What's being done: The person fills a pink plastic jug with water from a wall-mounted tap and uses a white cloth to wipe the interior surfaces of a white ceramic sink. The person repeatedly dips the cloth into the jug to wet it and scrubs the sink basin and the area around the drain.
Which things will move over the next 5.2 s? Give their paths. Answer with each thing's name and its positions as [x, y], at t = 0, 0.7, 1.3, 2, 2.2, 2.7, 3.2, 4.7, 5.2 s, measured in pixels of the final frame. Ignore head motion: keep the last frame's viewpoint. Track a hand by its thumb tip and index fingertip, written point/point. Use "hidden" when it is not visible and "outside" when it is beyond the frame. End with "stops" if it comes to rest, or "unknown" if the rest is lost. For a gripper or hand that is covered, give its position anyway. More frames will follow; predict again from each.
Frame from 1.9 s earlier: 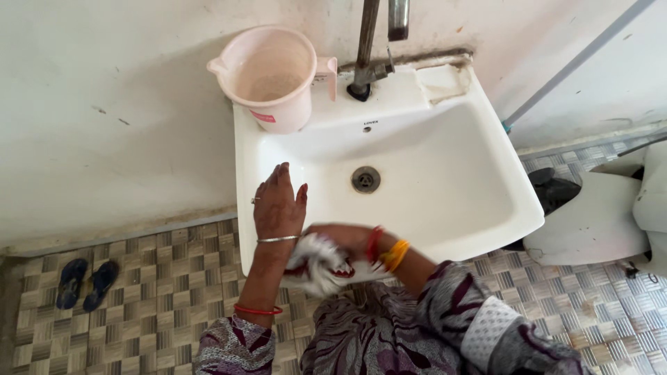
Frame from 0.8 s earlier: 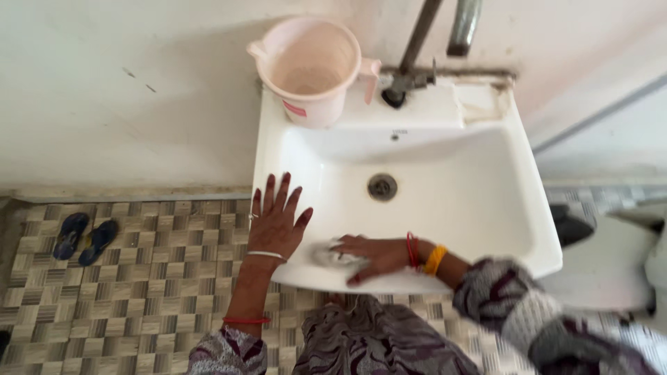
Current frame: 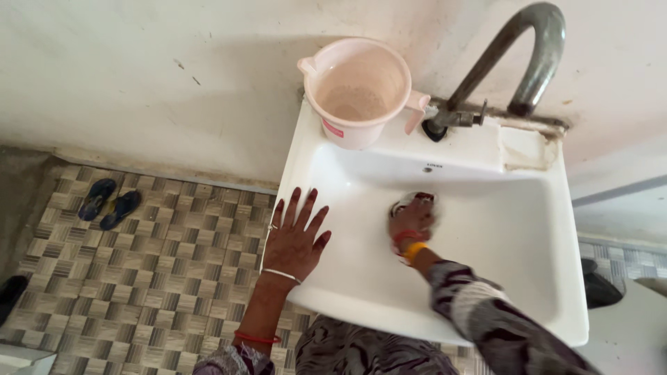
white cloth with maroon trim: [415, 208] [328, 187] [301, 295] [536, 313] [487, 230] [368, 278] [325, 188] [345, 317] [524, 315]
left hand: [328, 234]/[326, 206] [319, 222]/[303, 185] [290, 221]/[278, 184] [342, 227]/[335, 188] [338, 228]/[330, 191] [320, 235]/[306, 199] [318, 226]/[294, 188] [331, 208]/[314, 185] [340, 215]/[322, 188]
right hand: [389, 215]/[406, 197] [331, 195]/[333, 169] [307, 314]/[287, 299] [554, 326]/[530, 326] [502, 244]/[491, 222] [363, 282]/[351, 265] [332, 205]/[328, 180] [346, 317]/[344, 324] [521, 309]/[514, 318]

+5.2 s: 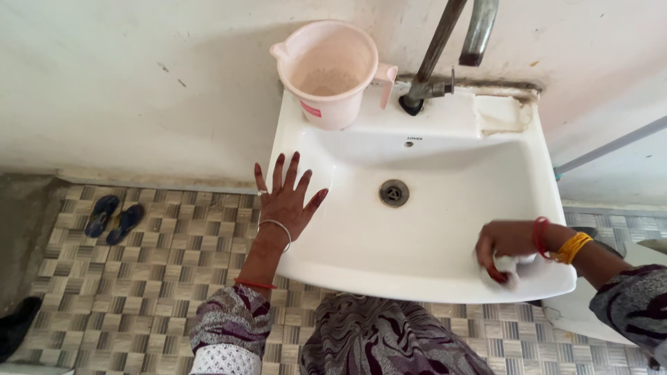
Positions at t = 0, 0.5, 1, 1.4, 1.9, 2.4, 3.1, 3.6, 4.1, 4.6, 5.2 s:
white cloth with maroon trim: [508, 270] [368, 213] [338, 217] [350, 201] [378, 211] [345, 225] [313, 239] [310, 218] [308, 195] [352, 257] [349, 216]
left hand: [325, 194]/[307, 172] [319, 192]/[300, 165] [321, 194]/[300, 168] [319, 192]/[298, 167] [320, 195]/[298, 171] [321, 191]/[296, 165] [315, 187]/[287, 155] [315, 189]/[286, 155] [318, 190]/[289, 154] [317, 187]/[289, 158] [322, 195]/[316, 166]
right hand: [504, 264]/[499, 274] [397, 201]/[392, 183] [350, 233]/[336, 207] [359, 220]/[345, 200] [382, 226]/[378, 229] [349, 239]/[350, 240] [308, 221]/[303, 220] [307, 215]/[294, 195] [308, 196]/[304, 175] [360, 261]/[339, 263] [362, 221]/[341, 216]

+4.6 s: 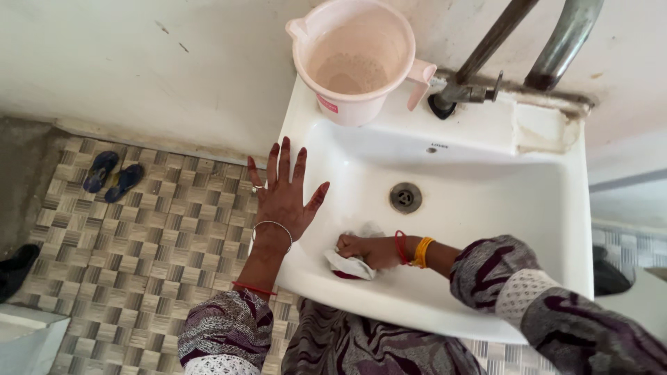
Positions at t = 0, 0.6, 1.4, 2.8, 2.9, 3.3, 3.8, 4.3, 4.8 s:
white cloth with maroon trim: [353, 260] [356, 215] [447, 179] [322, 224] [342, 258] [329, 210] [405, 191] [388, 245] [305, 136]
left hand: [327, 186]/[301, 149] [331, 193]/[329, 160] [323, 185]/[331, 151] [323, 174]/[325, 142] [324, 174]/[325, 143] [323, 170]/[328, 142] [314, 173]/[324, 146] [314, 171]/[313, 141] [281, 175]/[260, 148]
right hand: [361, 266]/[340, 265] [370, 223]/[348, 214] [460, 191]/[449, 181] [332, 257]/[319, 224] [364, 281]/[342, 260] [338, 232]/[327, 206] [422, 211]/[408, 184] [393, 273]/[379, 245] [308, 167]/[301, 138]

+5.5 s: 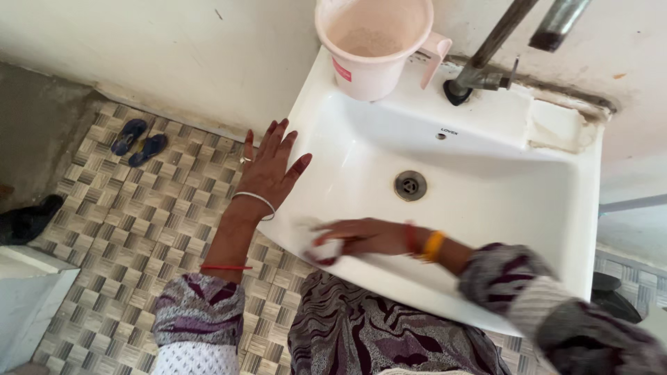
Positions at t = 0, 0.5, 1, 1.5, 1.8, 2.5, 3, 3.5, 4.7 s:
white cloth with maroon trim: [322, 245] [319, 201] [335, 210] [502, 280] [454, 224] [399, 241] [355, 165] [416, 174] [335, 154]
left hand: [307, 158]/[291, 131] [302, 153]/[285, 127] [325, 159]/[308, 129] [366, 173]/[353, 142] [353, 177]/[340, 148] [335, 178]/[330, 141] [337, 172]/[331, 134] [334, 179]/[333, 144] [329, 168]/[330, 131]
right hand: [345, 253]/[322, 245] [344, 216]/[329, 192] [340, 215]/[329, 207] [490, 277]/[502, 280] [458, 223]/[436, 207] [411, 257]/[393, 241] [349, 197]/[342, 174] [417, 199]/[408, 173] [317, 185]/[317, 152]

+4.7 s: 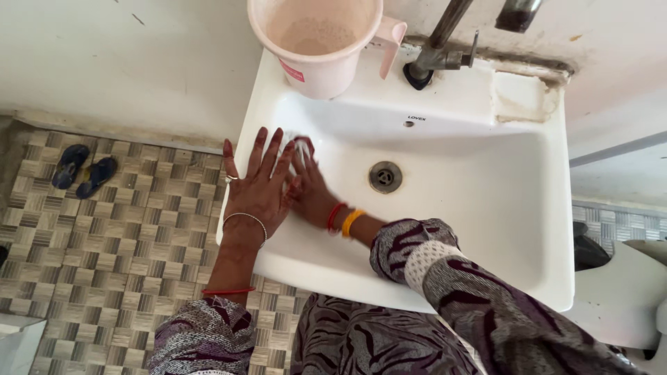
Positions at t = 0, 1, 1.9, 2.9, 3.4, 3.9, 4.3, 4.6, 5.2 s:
white cloth with maroon trim: [300, 158] [460, 183] [298, 186] [494, 177] [335, 195] [352, 195] [328, 247] [333, 200] [421, 167]
right hand: [287, 195]/[281, 161] [460, 206]/[451, 179] [285, 220]/[286, 181] [450, 210]/[473, 171] [325, 232]/[322, 193] [373, 186]/[361, 158] [329, 264]/[306, 248] [302, 224]/[288, 207] [408, 190]/[398, 167]

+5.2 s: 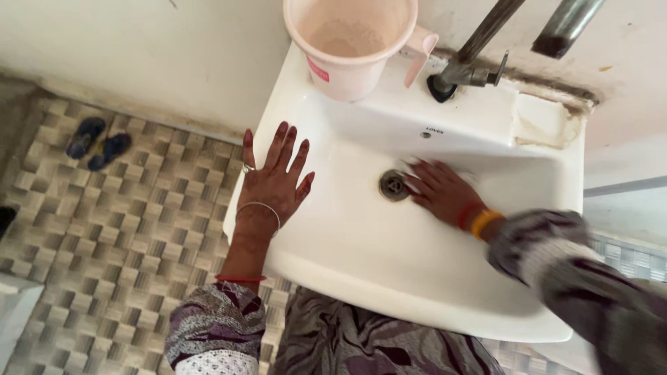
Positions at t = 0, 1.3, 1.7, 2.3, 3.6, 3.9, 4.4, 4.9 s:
white cloth with maroon trim: [429, 177] [323, 119] [412, 119] [564, 169] [577, 122] [579, 168] [542, 248] [403, 248]
left hand: [312, 176]/[306, 140] [321, 171]/[302, 137] [382, 168]/[367, 135] [488, 187]/[483, 149] [465, 155]/[483, 136] [466, 158]/[488, 135] [446, 185]/[462, 152] [366, 184]/[373, 149]
right hand: [414, 198]/[407, 174] [342, 143]/[324, 124] [414, 151]/[400, 126] [528, 180]/[590, 163] [552, 118]/[584, 129] [550, 168]/[579, 179] [533, 267]/[555, 239] [376, 268]/[376, 247]

